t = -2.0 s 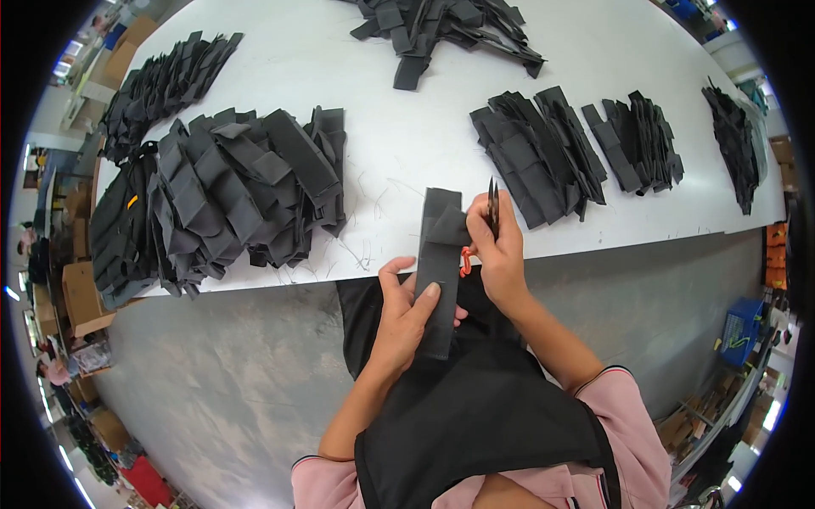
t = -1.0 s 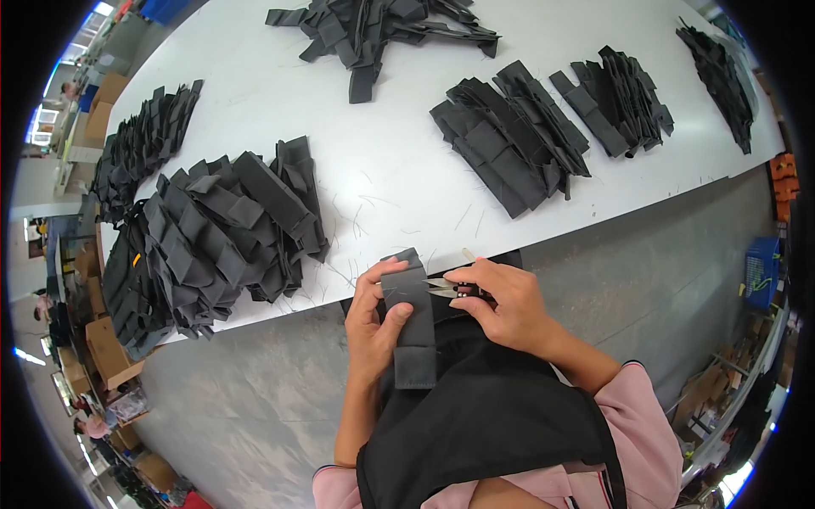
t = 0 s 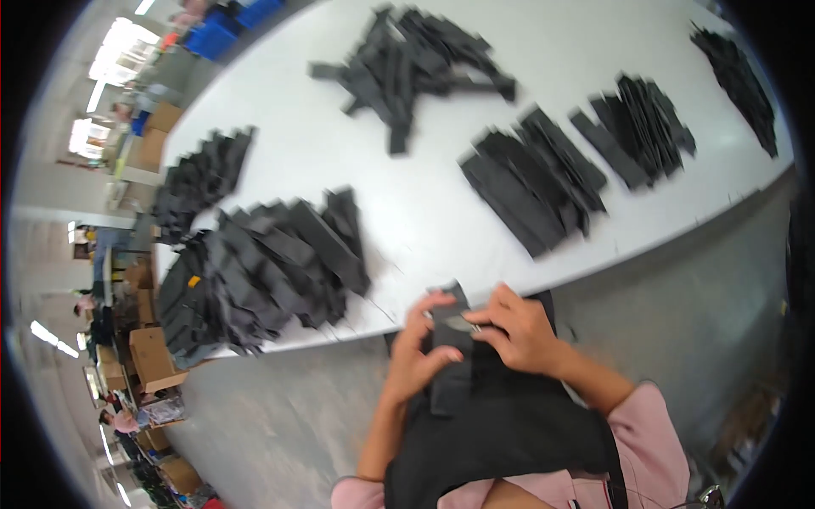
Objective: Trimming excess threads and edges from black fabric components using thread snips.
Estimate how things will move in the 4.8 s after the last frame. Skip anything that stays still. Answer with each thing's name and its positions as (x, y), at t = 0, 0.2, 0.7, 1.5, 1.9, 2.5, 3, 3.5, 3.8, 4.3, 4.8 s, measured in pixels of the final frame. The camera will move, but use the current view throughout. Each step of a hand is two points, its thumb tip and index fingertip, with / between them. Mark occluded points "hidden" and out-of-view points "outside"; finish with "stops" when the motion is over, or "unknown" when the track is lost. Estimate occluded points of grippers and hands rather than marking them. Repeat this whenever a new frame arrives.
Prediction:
dark gray fabric strap piece: (450, 347) (458, 339) (462, 325) (471, 291) (475, 281) (395, 348) (378, 368) (381, 360) (388, 360) (401, 360) (392, 370)
black thread snips with orange loop: (474, 327) (483, 316) (489, 302) (518, 351) (501, 289) (449, 331) (402, 367) (395, 369) (413, 360) (407, 322) (432, 371)
left hand: (465, 357)/(452, 323) (475, 352)/(459, 306) (446, 281)/(460, 278) (442, 253)/(463, 247) (448, 282)/(438, 259) (401, 356)/(403, 353) (385, 373)/(387, 374) (396, 366)/(398, 371) (381, 354)/(389, 370) (399, 353)/(413, 347) (372, 358)/(393, 356)
right hand: (480, 332)/(471, 317) (485, 324)/(480, 309) (476, 313)/(464, 293) (508, 349)/(508, 336) (489, 291)/(495, 286) (440, 343)/(437, 326) (417, 372)/(401, 363) (406, 371)/(389, 361) (418, 367)/(397, 351) (395, 337)/(399, 329) (436, 379)/(423, 361)

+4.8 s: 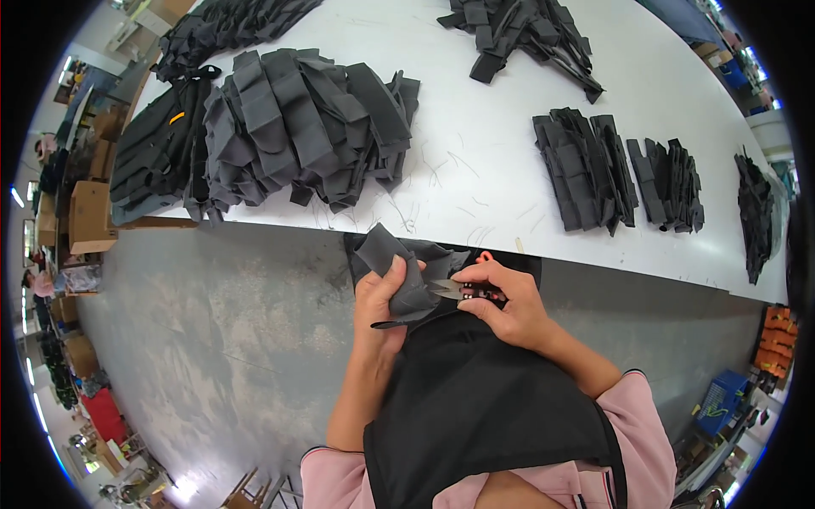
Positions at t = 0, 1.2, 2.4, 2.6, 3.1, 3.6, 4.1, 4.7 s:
dark gray fabric strap piece: (410, 277) (423, 279) (429, 277) (422, 282) (421, 285) (424, 292) stops
black thread snips with orange loop: (466, 290) (470, 297) (476, 289) (483, 285) (467, 295) (469, 297) (472, 288) (460, 313)
left hand: (394, 254)/(414, 262) (402, 259)/(428, 264) (422, 258)/(436, 260) (416, 262)/(429, 259) (411, 261)/(424, 252) (420, 268)/(428, 259) (424, 268)/(435, 263) (426, 270)/(438, 264)
right hand: (464, 302)/(461, 275) (459, 311)/(457, 288) (475, 307)/(469, 279) (482, 300)/(482, 276) (471, 303)/(466, 284) (481, 306)/(470, 286) (474, 306)/(466, 289) (461, 328)/(454, 309)

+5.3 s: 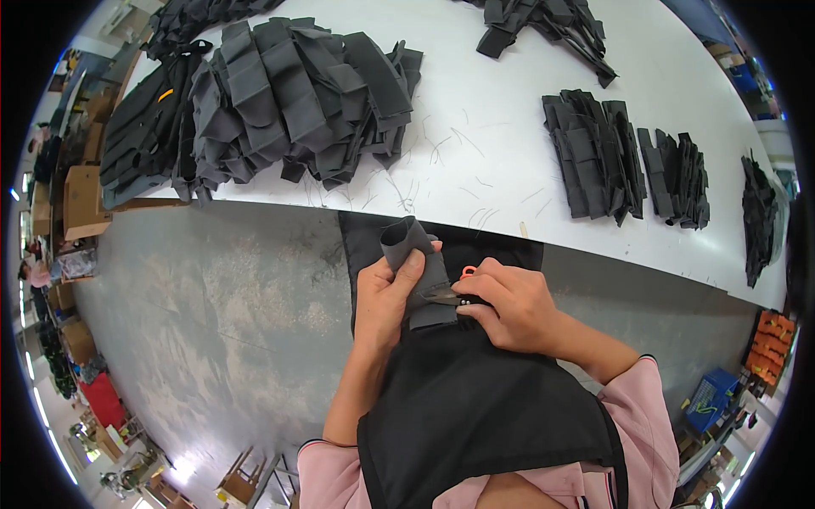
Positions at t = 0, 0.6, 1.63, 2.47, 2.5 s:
dark gray fabric strap piece: (424, 274) (429, 281) (427, 292) (532, 221) (532, 192)
black thread snips with orange loop: (458, 299) (458, 300) (479, 243) (571, 244) (575, 242)
left hand: (420, 252)/(433, 245) (430, 258)/(442, 251) (415, 270)/(425, 263) (513, 284)/(524, 279) (515, 276)/(531, 274)
right hand: (464, 310)/(463, 291) (465, 312)/(461, 292) (458, 279)/(465, 283) (553, 240)/(537, 246) (559, 242)/(543, 248)

